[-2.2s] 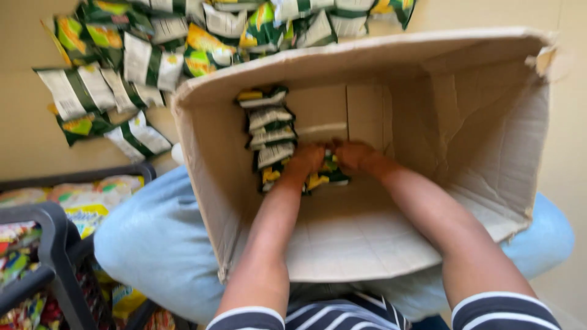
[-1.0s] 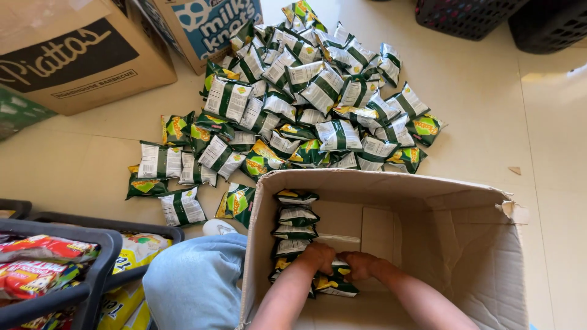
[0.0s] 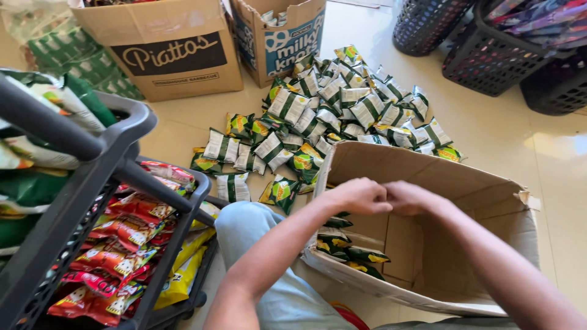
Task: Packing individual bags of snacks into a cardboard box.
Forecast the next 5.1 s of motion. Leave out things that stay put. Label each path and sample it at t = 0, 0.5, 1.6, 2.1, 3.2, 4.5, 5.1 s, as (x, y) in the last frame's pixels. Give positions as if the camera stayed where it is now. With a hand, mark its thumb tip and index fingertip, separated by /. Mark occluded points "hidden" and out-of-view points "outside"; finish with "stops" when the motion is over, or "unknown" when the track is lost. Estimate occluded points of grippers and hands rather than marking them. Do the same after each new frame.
green Piattos snack bag: (288, 105) (288, 105) (288, 105) (295, 106) (322, 109) (384, 222) (367, 241)
left hand: (388, 210)/(380, 206) (298, 136)/(297, 139) (294, 135)/(286, 138) (301, 131)/(292, 135) (300, 104)/(304, 100) (372, 223)/(366, 215) (358, 241)/(359, 233)
right hand: (382, 208)/(376, 198) (334, 131)/(333, 127) (308, 105)/(311, 104) (303, 113)/(311, 99) (332, 107)/(331, 94) (393, 225)/(386, 212) (370, 246)/(364, 228)

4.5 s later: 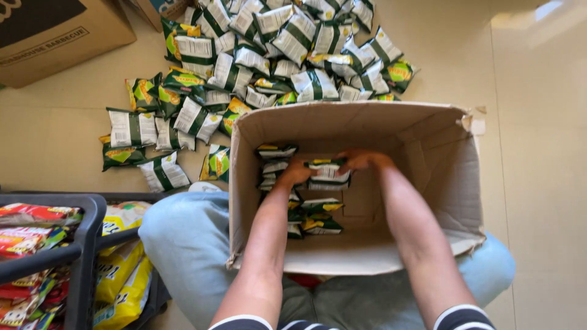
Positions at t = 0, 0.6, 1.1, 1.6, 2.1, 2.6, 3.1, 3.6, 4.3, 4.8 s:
green Piattos snack bag: (327, 174) (319, 194) (324, 182) (319, 184) (319, 175) (327, 180) (310, 193) stops
left hand: (320, 174)/(315, 165) (314, 192)/(314, 182) (317, 197)/(315, 184) (314, 193)/(309, 182) (305, 193)/(303, 177) (311, 184)/(307, 179) (333, 171)/(325, 167) (179, 131)/(182, 136) (198, 140)/(197, 141) (193, 128)/(193, 133)
right hand: (336, 175)/(330, 160) (324, 197)/(315, 179) (326, 188)/(332, 181) (325, 183)/(330, 173) (332, 188)/(335, 183) (338, 182)/(338, 176) (322, 141)/(319, 138) (192, 118)/(193, 111) (192, 109)/(198, 111) (201, 129)/(210, 112)

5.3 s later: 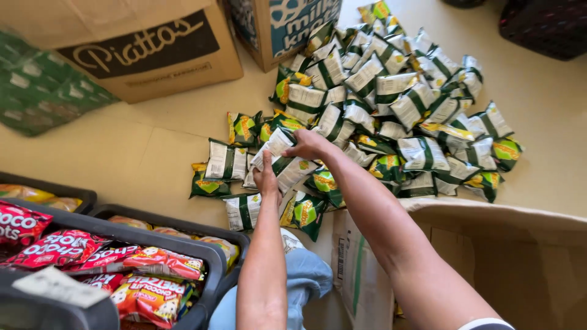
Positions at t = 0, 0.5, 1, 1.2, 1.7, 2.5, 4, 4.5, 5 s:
green Piattos snack bag: (283, 163) (330, 166) (484, 262) (474, 272) (411, 254) (385, 253) (392, 242) (394, 244) (410, 260)
left hand: (266, 152)/(266, 156) (299, 149)/(294, 138) (481, 240)/(451, 212) (481, 259)/(458, 232) (395, 249)/(392, 237) (375, 263)/(379, 241) (381, 255)/(382, 236) (384, 248)/(379, 237) (422, 265)/(409, 249)
right hand: (284, 156)/(291, 146) (345, 173)/(334, 148) (512, 271)/(484, 236) (494, 271)/(476, 250) (427, 263)/(416, 248) (382, 257)/(381, 240) (392, 241)/(393, 236) (397, 235)/(396, 231) (420, 216)/(415, 212)

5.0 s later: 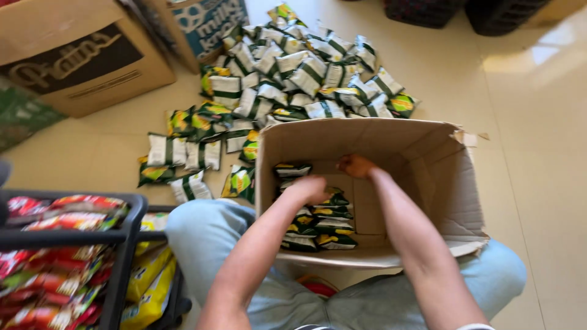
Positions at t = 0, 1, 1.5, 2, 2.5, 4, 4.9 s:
green Piattos snack bag: (250, 147) (250, 147) (262, 166) (242, 159) (209, 119) (343, 172) (325, 189)
left hand: (329, 199)/(321, 190) (215, 163)/(214, 167) (260, 171)/(249, 170) (242, 163)/(238, 155) (206, 134)/(192, 120) (341, 170)/(338, 162) (313, 198)/(316, 187)
right hand: (337, 167)/(336, 165) (234, 124)/(237, 121) (274, 155)/(273, 149) (258, 152)/(261, 139) (217, 125)/(221, 110) (357, 168)/(354, 163) (331, 193)/(326, 179)

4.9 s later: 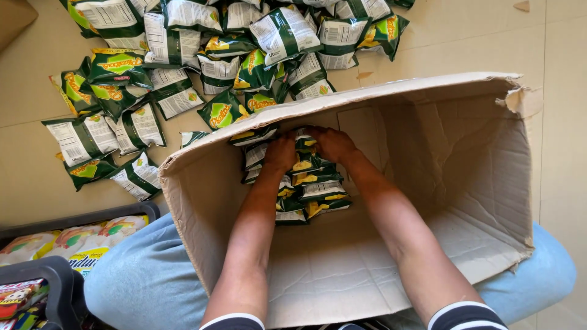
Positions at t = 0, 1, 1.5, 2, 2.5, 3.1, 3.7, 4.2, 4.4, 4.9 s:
green Piattos snack bag: (305, 144) (303, 126) (299, 159) stops
green Piattos snack bag: (169, 190) (169, 190) (169, 190) (169, 190) (169, 190) (169, 190) (156, 157) (111, 179) (61, 223) outside
left hand: (292, 155)/(293, 137) (293, 142)/(287, 125) (286, 149)/(276, 137) (251, 191)/(249, 168) (138, 161)/(139, 158) (186, 157)/(197, 162) (183, 159)/(211, 161) (141, 166)/(174, 155) (99, 189)/(118, 158) (7, 322)/outside
right hand: (314, 150)/(304, 131) (316, 136)/(311, 114) (338, 121)/(332, 104) (248, 125)/(257, 114) (23, 191)/(36, 179) (159, 149)/(169, 136) (188, 149)/(196, 134) (142, 154)/(137, 131) (99, 175)/(83, 149) (67, 303)/(20, 220)

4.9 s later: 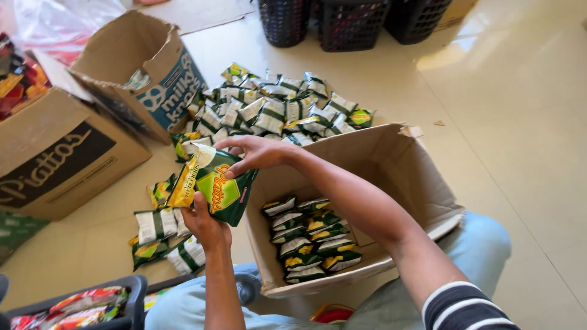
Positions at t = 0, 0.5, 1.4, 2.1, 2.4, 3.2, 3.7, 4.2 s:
open brown cardboard box: (353, 209) (353, 209) (353, 209) (353, 209) (353, 209) (353, 209) (344, 207) (334, 207)
green Piattos snack bag: (214, 184) (326, 164) (352, 208) (338, 181) (332, 195) (318, 197) (312, 196) (312, 196)
left hand: (196, 195)/(188, 183) (302, 170)/(280, 159) (348, 213)/(340, 195) (335, 189)/(331, 168) (327, 204)/(325, 184) (320, 213)/(307, 191) (302, 205)/(291, 194) (288, 195)/(272, 187)
right hand: (229, 178)/(214, 153) (340, 165)/(327, 151) (358, 209)/(350, 201) (352, 182)/(334, 169) (341, 195)/(328, 183) (325, 197)/(315, 184) (360, 180)/(356, 175) (380, 198)/(378, 193)

